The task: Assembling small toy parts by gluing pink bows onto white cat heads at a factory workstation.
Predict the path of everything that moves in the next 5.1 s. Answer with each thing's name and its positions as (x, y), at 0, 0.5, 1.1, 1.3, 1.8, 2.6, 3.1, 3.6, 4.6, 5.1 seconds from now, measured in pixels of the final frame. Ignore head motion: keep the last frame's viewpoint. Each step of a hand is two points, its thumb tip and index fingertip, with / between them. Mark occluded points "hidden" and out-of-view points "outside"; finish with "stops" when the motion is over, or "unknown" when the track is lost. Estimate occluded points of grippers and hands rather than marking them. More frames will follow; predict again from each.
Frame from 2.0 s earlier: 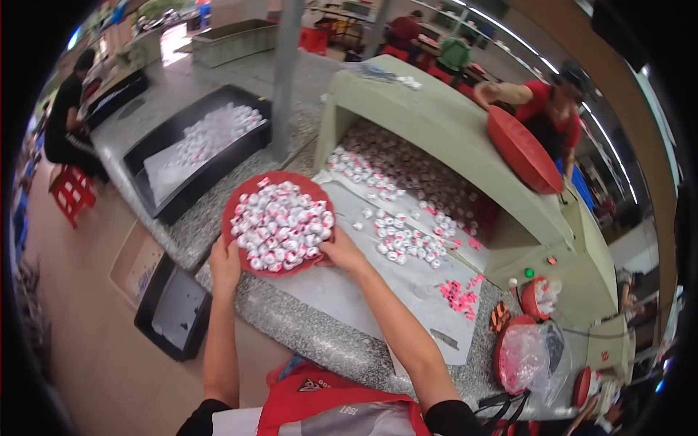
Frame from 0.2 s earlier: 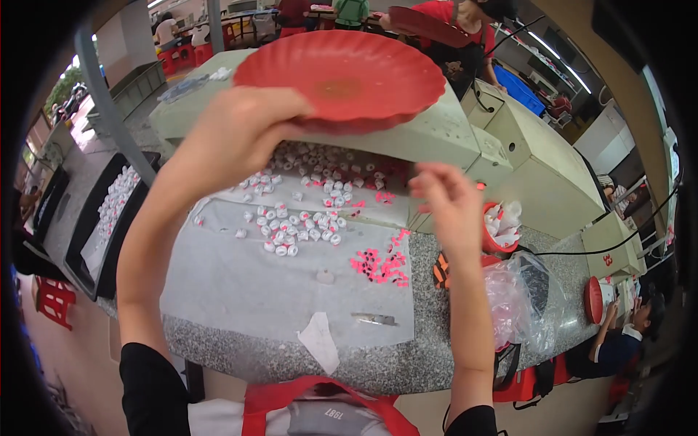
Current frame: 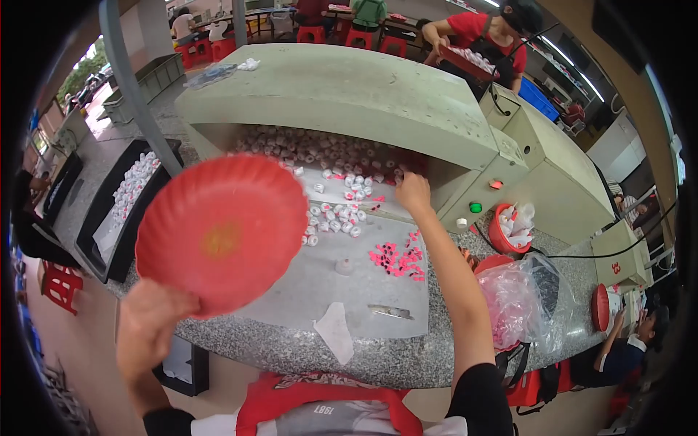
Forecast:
empty red scalloped plate with gold emblem: (222, 235) (190, 264) stops
left hand: (176, 312)/(185, 305) (258, 260)/(270, 221) (328, 193)/(332, 187) (305, 182)/(310, 176) (354, 190)/(351, 176) (333, 153)/(332, 145) (375, 181)/(375, 170) (399, 169)/(400, 165) (343, 148)/(340, 133) (379, 198)/(380, 196)
right hand: (394, 181)/(394, 166) (393, 180)/(391, 167) (386, 159)/(390, 150) (381, 157)/(384, 149) (352, 159)/(361, 149) (363, 179)/(371, 173) (383, 153)/(386, 149) (342, 148)/(347, 144) (351, 142)/(358, 131) (354, 139)/(362, 126)

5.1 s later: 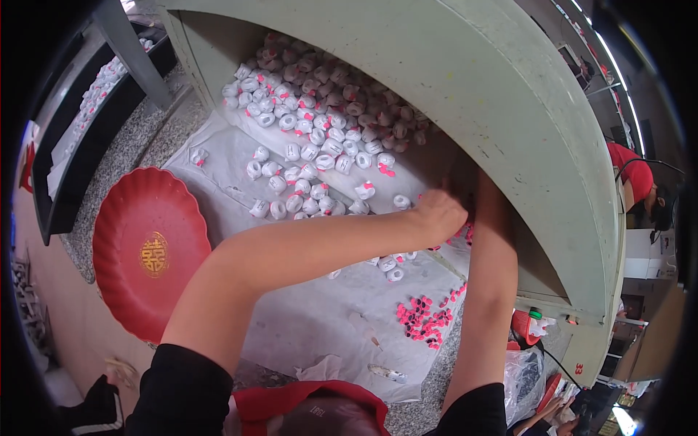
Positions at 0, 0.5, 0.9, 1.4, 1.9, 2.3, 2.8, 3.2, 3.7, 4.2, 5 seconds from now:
clear plastic bag: (523, 384) (523, 384) (523, 384) (523, 384) (523, 384) (523, 384) (523, 384) (523, 384) (523, 384) (523, 384) (550, 433)
left hand: (445, 224)/(445, 219) (455, 134)/(463, 110) (441, 133)/(448, 115) (433, 183)/(438, 172) (449, 158)/(458, 142) (456, 157)/(469, 139) (455, 145)/(459, 119) (457, 149)/(467, 123) (454, 152)/(463, 130) (415, 141)/(422, 119) (588, 427)/(564, 409)
right hand: (448, 124)/(464, 111) (445, 127)/(463, 110) (446, 133)/(465, 114) (454, 144)/(475, 122) (465, 214)/(483, 191) (487, 165)/(505, 149) (488, 151)/(498, 136) (504, 165)/(511, 148) (487, 173)/(500, 158) (486, 159)/(500, 151) (597, 431)/(598, 423)

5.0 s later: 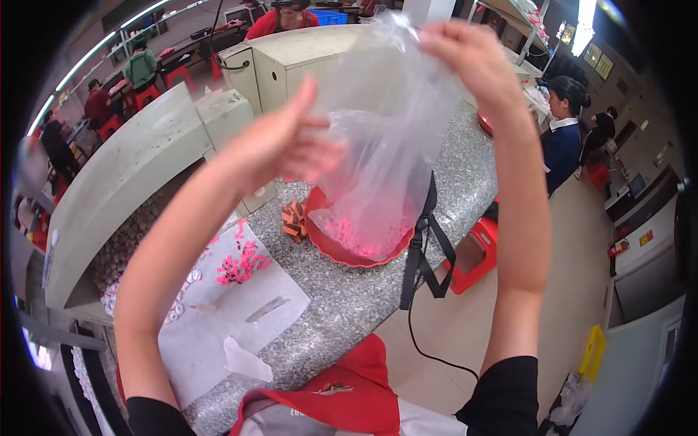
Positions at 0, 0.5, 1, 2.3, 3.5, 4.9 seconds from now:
clear plastic bag: (380, 147) (394, 155) (417, 163) (384, 201) (372, 199) (372, 199)
handful of pink bows: hidden hidden hidden (390, 211) (363, 178) (210, 209)
left hand: (325, 93)/(336, 134) (373, 21)/(393, 19) (436, 50)/(425, 61) (369, 187)/(369, 173) (351, 166)/(353, 169) (183, 191)/(186, 186)
right hand: (420, 54)/(417, 56) (429, 135)/(423, 123) (414, 193)/(402, 173) (403, 183)/(405, 174) (372, 166)/(367, 166) (196, 179)/(200, 173)

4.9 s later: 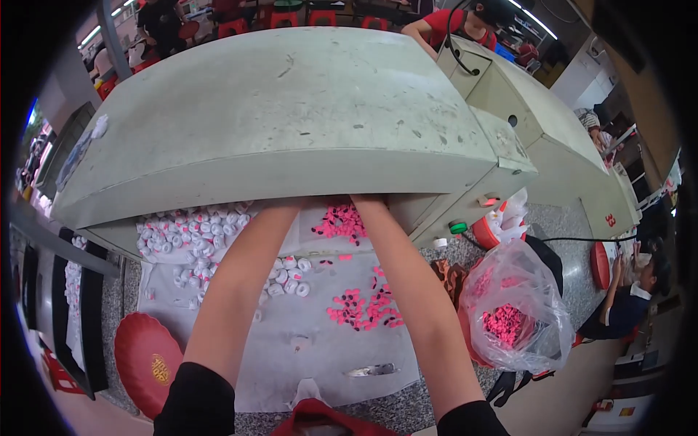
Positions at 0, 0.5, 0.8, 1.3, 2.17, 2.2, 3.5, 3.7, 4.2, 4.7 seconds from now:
clear plastic bag: (515, 311) (515, 311) (521, 313) (563, 294) (503, 316) (507, 314) (466, 312) (493, 294) (504, 303) (498, 299)
left hand: (312, 155)/(315, 149) (330, 192)/(329, 170) (436, 352)/(477, 328) (578, 268)/(603, 272) (494, 337)/(493, 327) (493, 335)/(490, 324) (433, 341)/(439, 314) (509, 298)/(510, 270) (504, 319)/(516, 293) (491, 337)/(509, 313)
right hand: (343, 156)/(347, 150) (360, 287)/(366, 264) (495, 349)/(505, 336) (620, 305)/(621, 294) (555, 315)/(556, 301) (570, 309)/(568, 293) (566, 308)/(565, 309) (611, 265)/(607, 270) (600, 259)/(594, 258) (536, 261)/(536, 258)

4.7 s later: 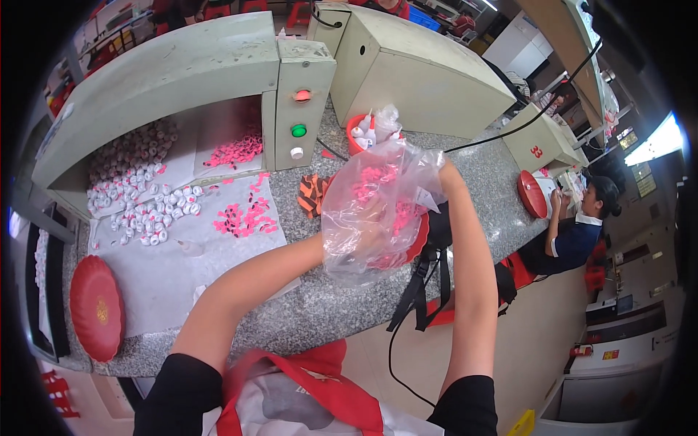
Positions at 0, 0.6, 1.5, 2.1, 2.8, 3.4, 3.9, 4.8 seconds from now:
clear plastic bag: (380, 207) (397, 186) (396, 172) (385, 156) (387, 196) (348, 186) (370, 163) (402, 184)
left hand: (375, 240)/(387, 213) (365, 227)/(376, 212) (443, 98)/(438, 100) (424, 58)/(418, 55) (406, 165)/(404, 141) (325, 119)/(331, 108) (342, 71)/(343, 55) (412, 210)/(429, 181)
right hand: (412, 164)/(413, 163) (495, 89)/(487, 82) (447, 191)/(460, 155) (452, 159)/(448, 145) (422, 152)/(417, 133) (410, 211)/(412, 207) (439, 201)/(453, 186) (338, 314)/(380, 284)

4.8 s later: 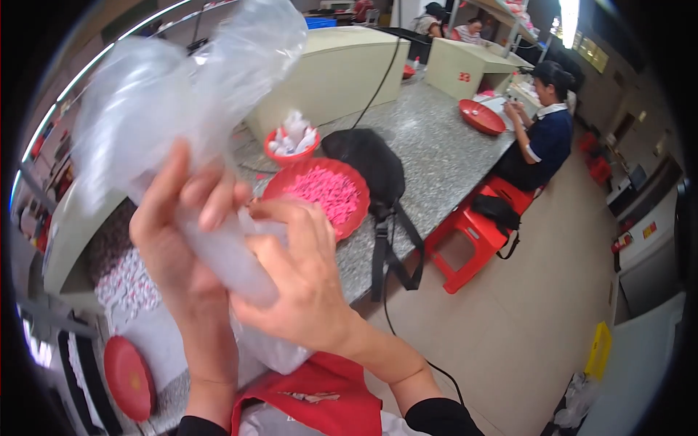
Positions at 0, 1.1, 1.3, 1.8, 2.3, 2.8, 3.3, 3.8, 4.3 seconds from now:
clear plastic bag: (196, 153) (366, 433) (332, 402) (244, 415) outside (194, 422) (184, 409) (160, 416) (175, 395)
left hand: (173, 161)/(197, 139) outside/(365, 435) (318, 393)/(328, 384) (246, 417)/(227, 419) outside outside/(191, 432) (196, 427)/(181, 421) (173, 421)/(159, 406) (190, 418)/(175, 408)
right hand: (250, 282)/(256, 237) (362, 414)/(353, 407) (345, 396)/(335, 388) outside/(252, 426) outside/(224, 429) (214, 423)/(189, 404) (192, 421)/(170, 398) outside/(161, 396) (189, 414)/(177, 396)

